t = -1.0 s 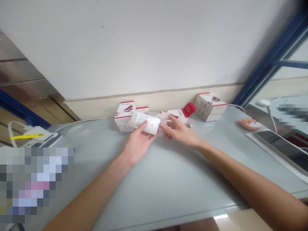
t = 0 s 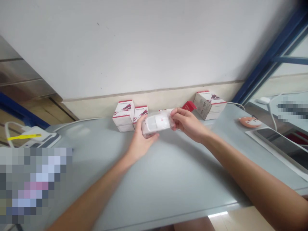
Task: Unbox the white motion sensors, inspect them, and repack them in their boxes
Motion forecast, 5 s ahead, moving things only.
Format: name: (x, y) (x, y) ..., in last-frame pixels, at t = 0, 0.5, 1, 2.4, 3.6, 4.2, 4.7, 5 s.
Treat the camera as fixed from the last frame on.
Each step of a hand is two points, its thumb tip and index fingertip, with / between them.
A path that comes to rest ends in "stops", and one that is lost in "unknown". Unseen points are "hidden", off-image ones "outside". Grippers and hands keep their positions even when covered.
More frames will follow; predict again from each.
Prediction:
white motion sensor in clear bag: (156, 123) (155, 126) (157, 128) (154, 118) (158, 118) (157, 122) (151, 121) (151, 128)
left hand: (159, 133)/(149, 117) (156, 135)/(148, 123) (160, 137)/(149, 123) (143, 130)/(142, 117) (149, 126)/(152, 119) (140, 116)/(156, 133) (146, 128)/(134, 140) (149, 134)/(142, 145)
right hand: (171, 117)/(174, 117) (168, 117)/(167, 113) (165, 118)/(167, 124) (169, 112)/(172, 119) (172, 108)/(175, 118) (170, 110)/(174, 119) (168, 117)/(172, 123) (164, 134)/(173, 133)

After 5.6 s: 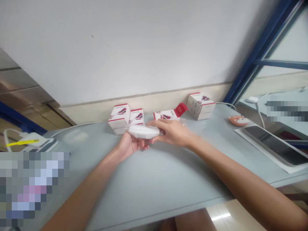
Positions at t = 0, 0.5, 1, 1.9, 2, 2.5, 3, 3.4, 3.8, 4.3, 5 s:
white motion sensor in clear bag: (144, 132) (162, 101) (194, 80) (154, 104) (155, 104) (162, 97) (159, 103) (160, 104) (159, 115) (155, 122) (155, 122)
red and white sensor box: (167, 116) (167, 116) (168, 115) (158, 130) (157, 130) (159, 131) stops
left hand: (140, 132)/(146, 137) (159, 134)/(163, 135) (166, 119)/(166, 112) (153, 128)/(153, 123) (153, 128)/(153, 123) (154, 129)/(154, 124) (154, 129)/(154, 123) (154, 128)/(154, 123) (154, 129)/(153, 123) (150, 129)/(146, 117) (156, 134)/(143, 125)
right hand: (151, 142)/(147, 127) (172, 108)/(168, 99) (190, 90)/(193, 87) (158, 115)/(162, 103) (161, 112)/(163, 102) (163, 112)/(165, 104) (162, 116)/(163, 112) (163, 117)/(171, 88) (166, 118)/(161, 107) (162, 119)/(162, 125) (170, 126)/(172, 125)

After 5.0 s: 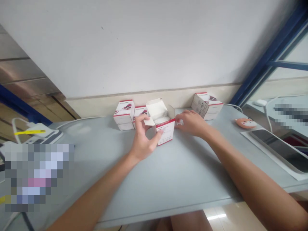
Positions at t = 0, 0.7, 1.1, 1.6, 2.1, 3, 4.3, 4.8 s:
white mounting bracket: (180, 123) (162, 119) (159, 122) (161, 118) (161, 118) (161, 118) hidden hidden
small white ball joint: (187, 124) (187, 124) (187, 124) (187, 124) (180, 105) (168, 115) hidden hidden
left hand: (161, 132)/(149, 122) (163, 133)/(152, 124) (163, 133)/(156, 121) (162, 132)/(159, 118) (162, 132)/(163, 118) (162, 134)/(167, 121) (160, 129)/(153, 112) (160, 130)/(164, 118)
right hand: (175, 124)/(176, 124) (169, 119)/(165, 119) (165, 122)/(162, 123) (183, 108)/(179, 107) (181, 107)/(177, 106) (169, 115)/(175, 119) (166, 116)/(161, 118) (170, 113)/(171, 94)

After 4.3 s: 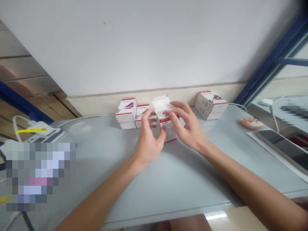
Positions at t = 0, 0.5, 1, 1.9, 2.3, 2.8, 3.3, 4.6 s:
red and white sensor box: (168, 128) (172, 128) (171, 129) (159, 121) (156, 117) (139, 106) (150, 107) (152, 106)
red and white sensor box: (212, 102) (212, 102) (212, 102) (212, 102) (212, 102) (212, 102) (212, 102) (206, 95)
red and white sensor box: (126, 110) (126, 110) (126, 110) (126, 110) (123, 106) (126, 109) (134, 108) (136, 107)
red and white sensor box: (141, 114) (141, 114) (141, 114) (141, 114) (141, 114) (141, 114) (150, 123) (153, 120)
red and white sensor box: (128, 125) (128, 125) (128, 125) (128, 125) (129, 125) (131, 125) (136, 124) (138, 123)
left hand: (164, 129)/(157, 110) (164, 129)/(169, 117) (163, 128)/(160, 110) (155, 117)/(143, 112) (127, 114)/(129, 109) (125, 112)/(121, 107) (136, 112)/(129, 105) (162, 132)/(165, 124)
right hand: (171, 114)/(166, 117) (174, 112)/(176, 93) (172, 116)/(166, 114) (165, 136)/(162, 110) (163, 126)/(161, 116) (143, 118)/(137, 114) (152, 115)/(157, 106) (209, 96)/(211, 93)

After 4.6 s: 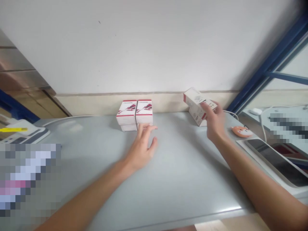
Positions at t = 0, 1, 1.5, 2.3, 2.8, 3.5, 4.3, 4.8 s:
red and white sensor box: (200, 103) (169, 132) (169, 134) (173, 155) (164, 141) (164, 135) (162, 128) (168, 128)
white motion sensor with antenna: hidden hidden hidden hidden hidden hidden (219, 102) (211, 105)
clear plastic bag: hidden hidden hidden hidden hidden hidden (224, 101) (216, 104)
left hand: (154, 138)/(158, 129) (164, 144)/(154, 127) (164, 145)/(155, 129) (167, 155)/(178, 157) (165, 150)/(162, 144) (159, 142)/(172, 140) (152, 141)/(157, 126) (157, 139)/(153, 139)
right hand: (202, 103)/(205, 101) (166, 141)/(168, 122) (165, 138)/(169, 129) (167, 135)/(165, 131) (173, 148)/(166, 143) (170, 129)/(170, 130) (236, 99)/(238, 100) (228, 99)/(228, 105)

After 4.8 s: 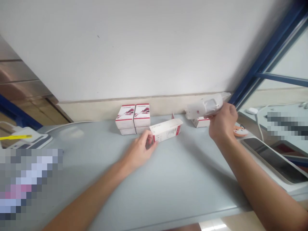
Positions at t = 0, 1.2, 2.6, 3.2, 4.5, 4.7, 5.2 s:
red and white sensor box: (165, 131) hidden (171, 125) stops
white motion sensor with antenna: (205, 107) (164, 135) (155, 147) (156, 152) (158, 154) stops
clear plastic bag: (209, 105) (167, 124) (172, 111) stops
left hand: (155, 142)/(151, 141) (157, 138)/(168, 140) (149, 141)/(166, 142) (150, 144)/(167, 144) (158, 137)/(167, 159) (159, 139)/(166, 161) (158, 138)/(167, 158)
right hand: (220, 100)/(221, 106) (174, 114)/(176, 115) (163, 125)/(166, 132) (164, 123)/(173, 135) (204, 100)/(211, 112) (211, 98)/(218, 112) (207, 95)/(206, 98)

